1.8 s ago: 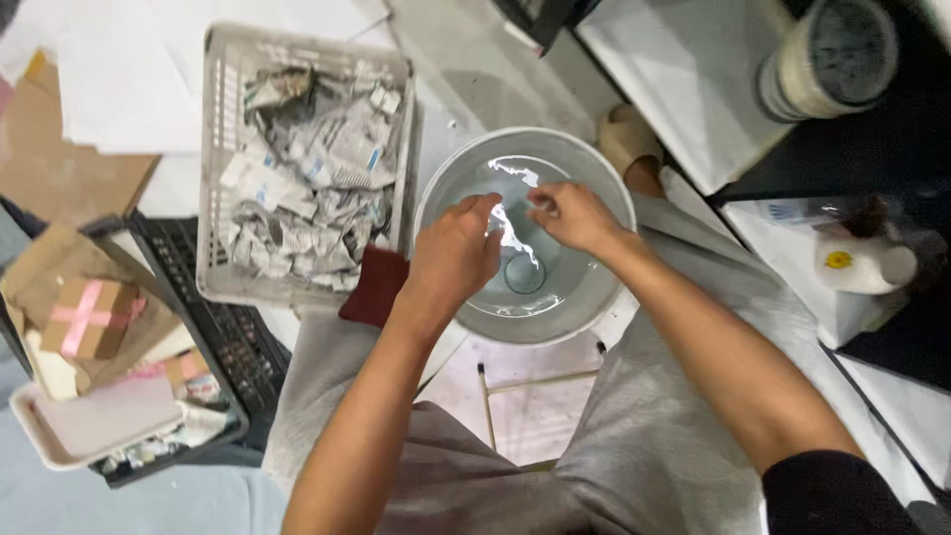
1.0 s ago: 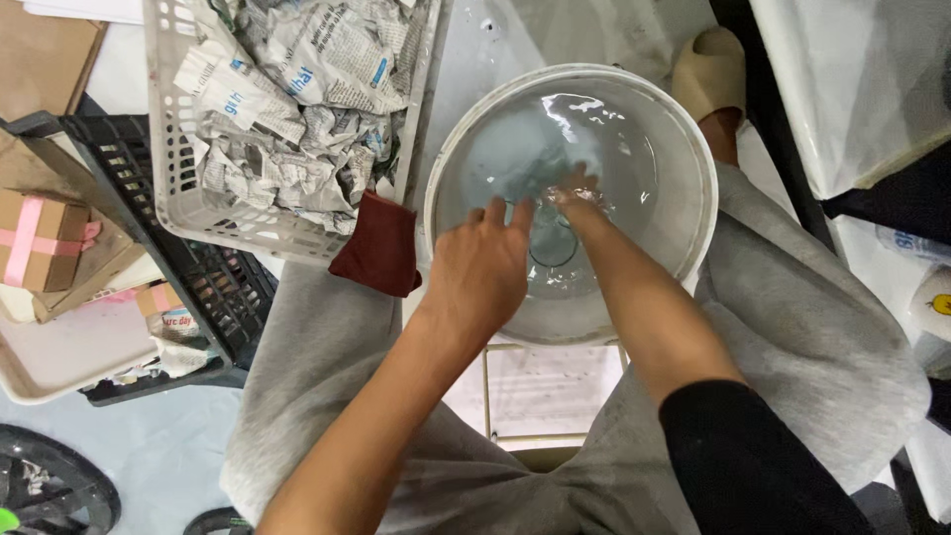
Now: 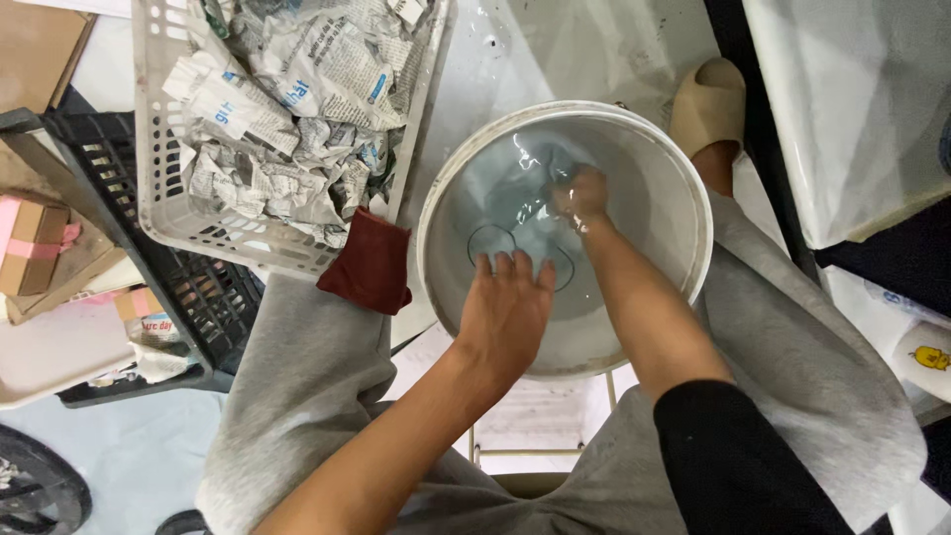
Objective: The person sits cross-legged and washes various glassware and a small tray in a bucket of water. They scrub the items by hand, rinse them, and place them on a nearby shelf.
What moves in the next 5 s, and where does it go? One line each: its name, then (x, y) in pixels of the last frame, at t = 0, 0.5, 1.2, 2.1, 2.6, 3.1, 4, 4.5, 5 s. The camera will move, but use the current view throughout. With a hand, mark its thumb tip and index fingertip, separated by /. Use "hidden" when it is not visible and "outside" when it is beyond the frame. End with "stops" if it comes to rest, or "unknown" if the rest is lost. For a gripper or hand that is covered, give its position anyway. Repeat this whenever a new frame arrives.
pale green two-compartment ceramic tray: (547, 178) (549, 158) (571, 199) (590, 265) (567, 256) (577, 277) (606, 313) (608, 287) (604, 298)
left hand: (522, 311)/(540, 257) (527, 333)/(537, 271) (521, 314)/(514, 277) (550, 297)/(542, 248) (535, 282)/(507, 222) (524, 254)/(517, 227) (565, 268)/(562, 219) (538, 293)/(551, 205) (564, 248)/(554, 218)
right hand: (559, 175)/(566, 175) (572, 167)/(570, 134) (610, 183)/(611, 156) (616, 269)/(628, 224) (595, 220)/(608, 211) (598, 251)/(596, 228) (592, 274)/(584, 271) (599, 249)/(596, 249) (595, 264)/(588, 253)

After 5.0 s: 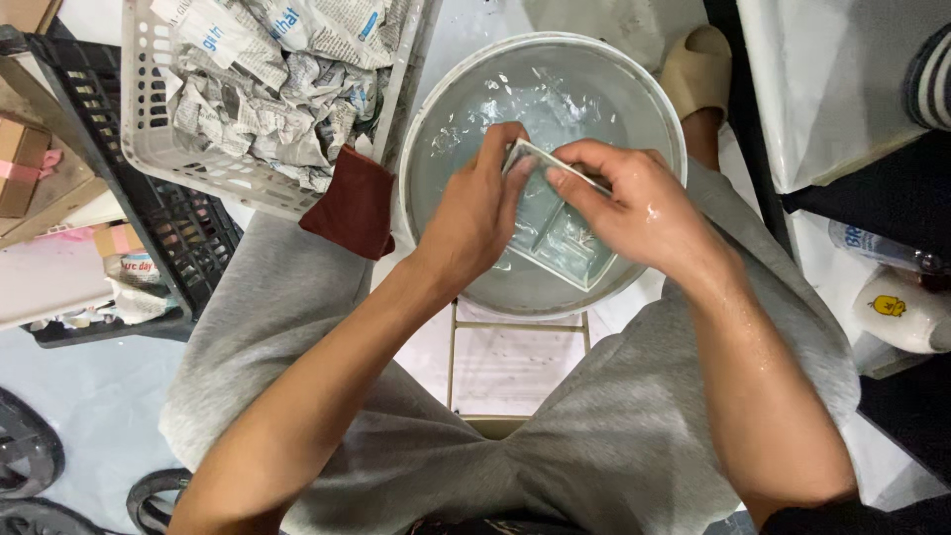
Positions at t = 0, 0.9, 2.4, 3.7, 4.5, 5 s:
pale green two-compartment ceramic tray: (559, 217) (550, 250) (557, 229) (514, 163) (542, 201) (554, 228)
left hand: (525, 167)/(518, 136) (527, 245)/(516, 228) (538, 245)/(543, 234) (540, 148)/(530, 120) (524, 186)/(503, 130) (518, 189)/(528, 157)
right hand: (550, 177)/(547, 172) (541, 235)/(530, 219) (569, 184)/(547, 146) (574, 128)/(536, 155) (547, 172)/(544, 149) (545, 175)/(538, 165)

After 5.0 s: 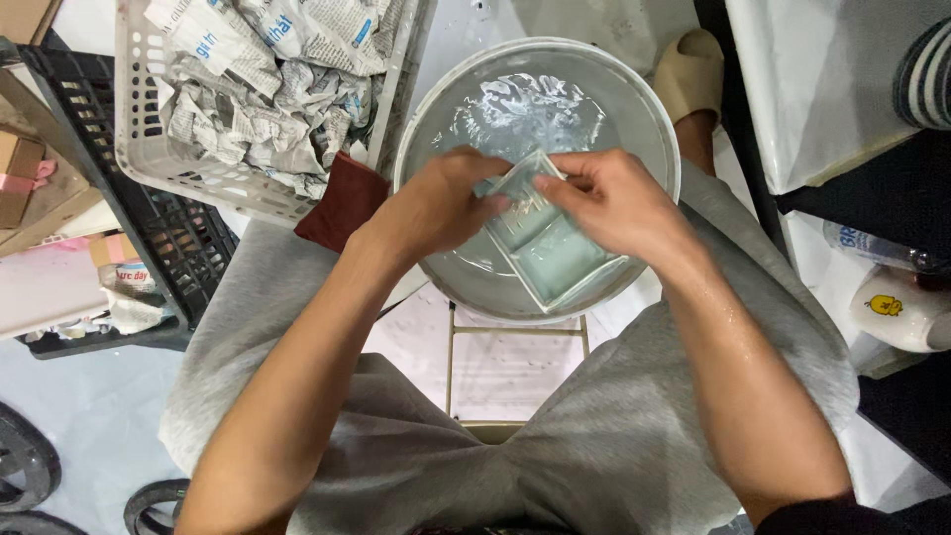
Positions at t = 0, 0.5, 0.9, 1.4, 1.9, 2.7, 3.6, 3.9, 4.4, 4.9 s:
pale green two-compartment ceramic tray: (548, 232) (549, 252) (552, 237) (547, 248) (514, 176) (519, 180) (515, 161) (515, 147) (531, 163) (524, 174)
left hand: (512, 194)/(522, 163) (524, 189)/(527, 184) (525, 185)/(528, 161) (548, 175)/(525, 174) (506, 124)/(488, 138) (501, 158)/(473, 144) (495, 156)/(480, 144) (504, 176)/(472, 125) (519, 148)/(492, 155) (532, 187)/(526, 137)
right hand: (538, 181)/(532, 170) (546, 175)/(540, 198) (565, 247)/(540, 151) (519, 275)/(533, 189) (560, 215)/(533, 168) (526, 180)/(546, 160) (561, 134)/(562, 152) (520, 164)/(552, 136) (565, 120)/(571, 121) (559, 130)/(540, 134)

